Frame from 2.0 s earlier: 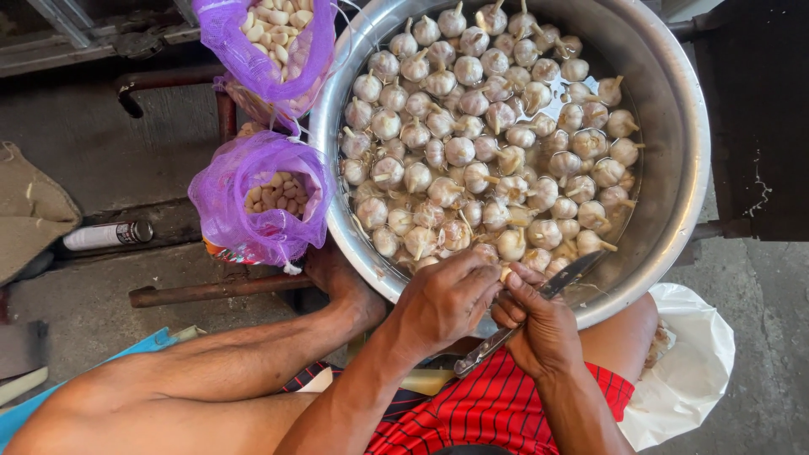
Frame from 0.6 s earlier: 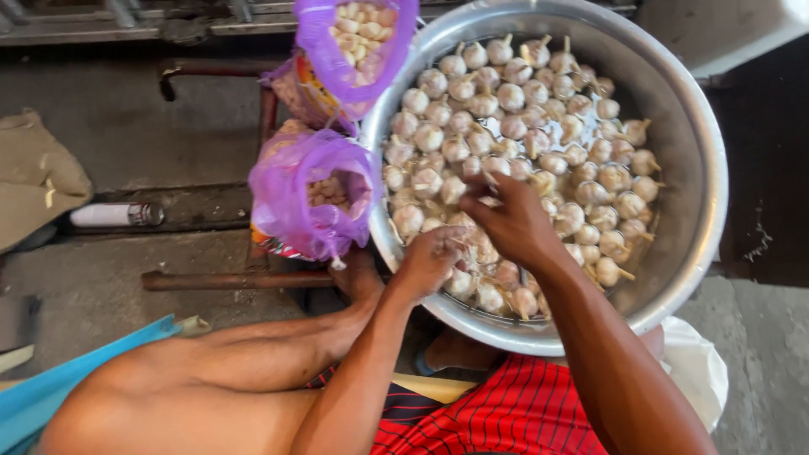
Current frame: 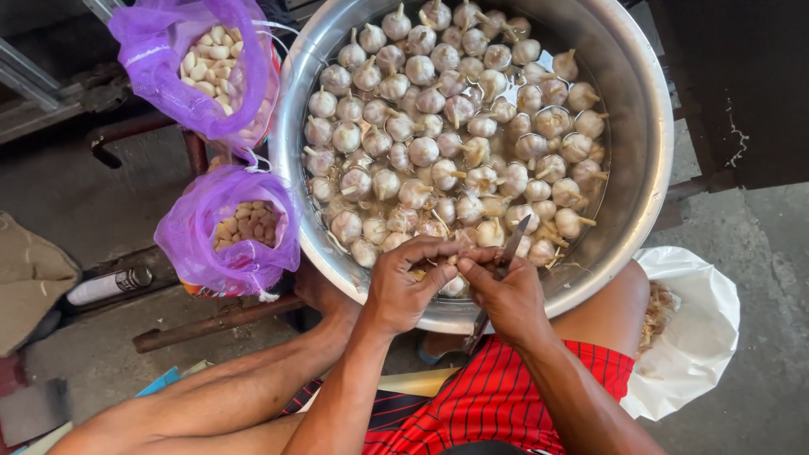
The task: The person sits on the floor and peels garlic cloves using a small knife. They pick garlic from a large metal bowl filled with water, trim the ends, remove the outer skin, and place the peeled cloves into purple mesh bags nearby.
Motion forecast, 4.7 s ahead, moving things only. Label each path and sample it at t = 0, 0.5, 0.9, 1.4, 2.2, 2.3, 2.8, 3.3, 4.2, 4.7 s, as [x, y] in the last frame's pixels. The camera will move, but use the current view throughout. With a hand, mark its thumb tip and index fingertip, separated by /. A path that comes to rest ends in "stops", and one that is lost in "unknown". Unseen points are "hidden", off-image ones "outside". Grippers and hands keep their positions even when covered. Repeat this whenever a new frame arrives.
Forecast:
small knife with dark handle: [501, 276] [480, 285] [461, 295] [462, 291] [484, 321] [460, 294] [460, 289] [482, 326] [489, 307] [499, 297]
small garlic clove: [453, 263] [449, 267] [444, 286] [451, 283] [450, 272] [443, 278] [446, 280] [452, 267] [461, 265] [458, 281]
left hand: [461, 267]/[459, 243] [439, 256]/[442, 248] [440, 270]/[441, 261] [440, 273]/[437, 275] [437, 269]/[432, 262] [433, 266]/[431, 258] [438, 266]/[436, 259] [440, 268]/[435, 261] [458, 288]/[449, 269] [446, 274]/[448, 280]
right hand: [460, 263]/[461, 257] [501, 257]/[464, 256] [461, 293]/[454, 250] [458, 293]/[447, 264] [467, 288]/[458, 270] [457, 296]/[450, 261] [457, 293]/[449, 264] [469, 287]/[460, 269] [477, 272]/[465, 245] [468, 276]/[471, 274]

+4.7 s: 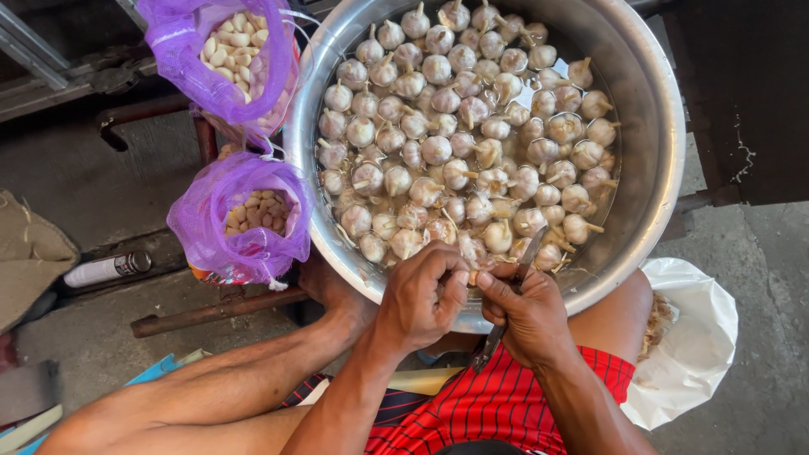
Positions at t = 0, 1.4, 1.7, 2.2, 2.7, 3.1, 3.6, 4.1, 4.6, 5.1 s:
small knife with dark handle: [511, 297] [514, 290] [516, 284] [513, 281] [526, 284] [522, 279] [335, 189] [491, 258] [563, 302] [648, 321]
small garlic clove: [473, 278] [471, 270] [468, 272] [467, 272] [478, 270] [482, 259] hidden hidden hidden hidden
partial garlic bulb: hidden hidden hidden hidden hidden hidden [418, 247] [428, 232] [526, 278] [642, 309]
left hand: [464, 270]/[465, 276] [461, 263]/[462, 271] [456, 256]/[462, 260] [458, 257]/[460, 269] [457, 256]/[466, 273] [401, 245]/[405, 239] [423, 262]/[425, 254] [441, 246]/[430, 221] [526, 305]/[534, 270] [699, 368]/[685, 326]
right hand: [481, 274]/[483, 273] [477, 280]/[486, 261] [473, 285]/[506, 231] [477, 282]/[503, 237] [478, 278]/[485, 265] [483, 262]/[491, 253] [324, 219]/[326, 210] [446, 247]/[456, 208] [527, 286]/[527, 254] [594, 302]/[631, 250]

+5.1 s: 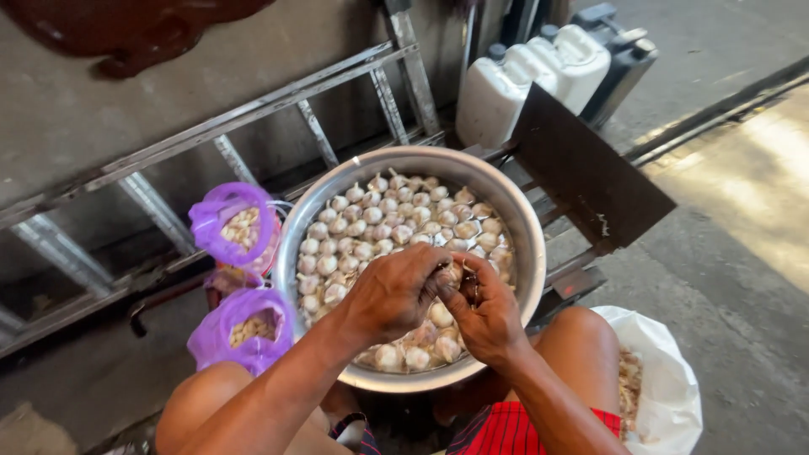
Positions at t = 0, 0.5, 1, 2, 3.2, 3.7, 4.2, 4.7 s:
small knife with dark handle: [475, 291] [473, 299] [463, 314] [447, 322] [441, 326] [439, 317] [412, 328] [416, 328]
partial garlic bulb: [449, 273] [451, 276] [441, 291] [419, 313] [375, 309] [378, 321] [375, 321] [374, 310]
slim garlic clove: hidden hidden hidden hidden [415, 322] [406, 315] [403, 315] [399, 305]
left hand: [453, 275]/[453, 265] [435, 255]/[440, 266] [391, 267]/[406, 274] [414, 314]/[417, 298] [384, 310]/[382, 302] [401, 312]/[405, 309] [393, 311]/[396, 309] [395, 298]/[400, 303]
right hand: [442, 288]/[449, 255] [447, 289]/[460, 254] [441, 308]/[455, 281] [423, 319]/[428, 326] [414, 326]/[414, 321] [416, 321]/[412, 307] [411, 332]/[407, 317] [414, 333]/[411, 324]

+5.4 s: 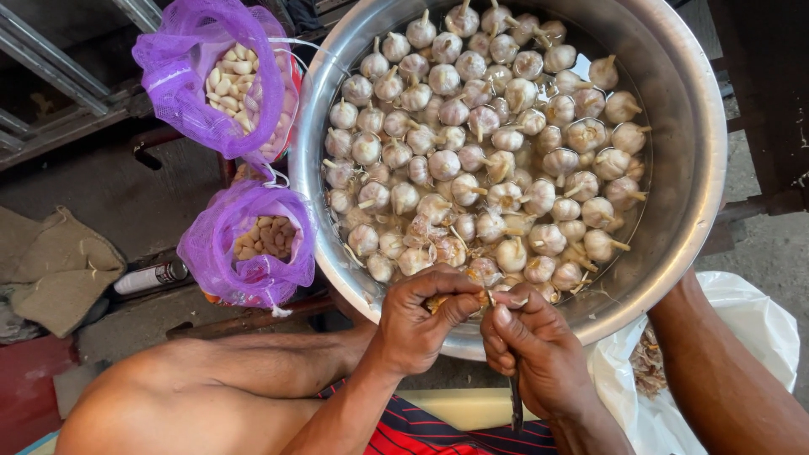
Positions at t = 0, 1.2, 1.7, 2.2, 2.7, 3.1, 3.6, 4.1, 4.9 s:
small knife with dark handle: [511, 358] [516, 340] [534, 335] [525, 332] [520, 324] [520, 327] [491, 324] [488, 332] [497, 327]
partial garlic bulb: [436, 302] [446, 303] [449, 312] [447, 301] [447, 299] hidden hidden hidden hidden
slim garlic clove: [487, 298] [486, 298] [491, 313] [489, 300] [487, 306] [487, 310] [467, 301] [464, 300] hidden
left hand: [478, 302]/[480, 291] [481, 304]/[483, 296] [488, 321]/[489, 311] [477, 292]/[484, 290] [478, 291]/[484, 271] [483, 296]/[487, 298] [431, 266]/[434, 271] [440, 288]/[440, 270] [310, 258]/[301, 244]
right hand: [499, 313]/[495, 304] [488, 304]/[492, 297] [493, 321]/[498, 304] [491, 303]/[490, 290] [494, 299]/[490, 303] [492, 302]/[487, 300] [469, 289]/[475, 292] [469, 290]/[468, 291] [478, 287]/[470, 280]

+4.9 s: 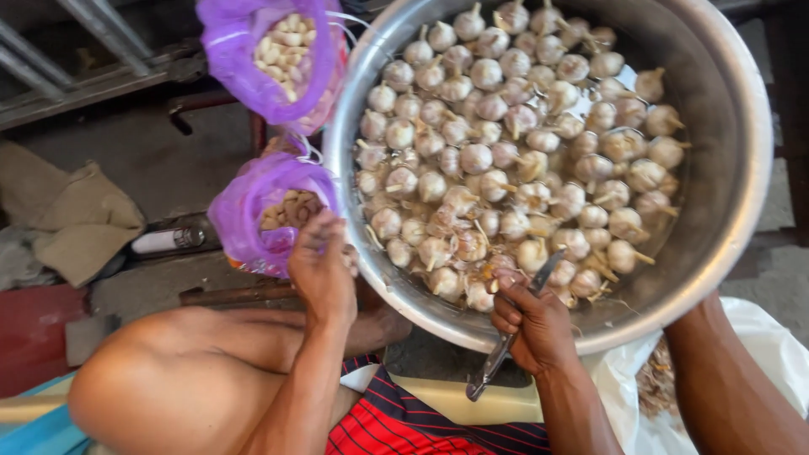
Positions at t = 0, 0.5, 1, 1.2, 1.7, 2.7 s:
small knife with dark handle: [516, 324] [542, 329] [533, 331] [529, 332] [535, 336] [539, 340]
left hand: [341, 231]/[334, 217] [510, 302]/[513, 289] [493, 281]/[487, 288] [490, 278]/[487, 284] [499, 289]/[491, 301] [508, 297]/[503, 296]
right hand: [501, 282]/[494, 274] [520, 302]/[517, 290] [510, 295]/[507, 275] [505, 302]/[506, 281] [503, 313]/[513, 296] [519, 303]/[514, 289]

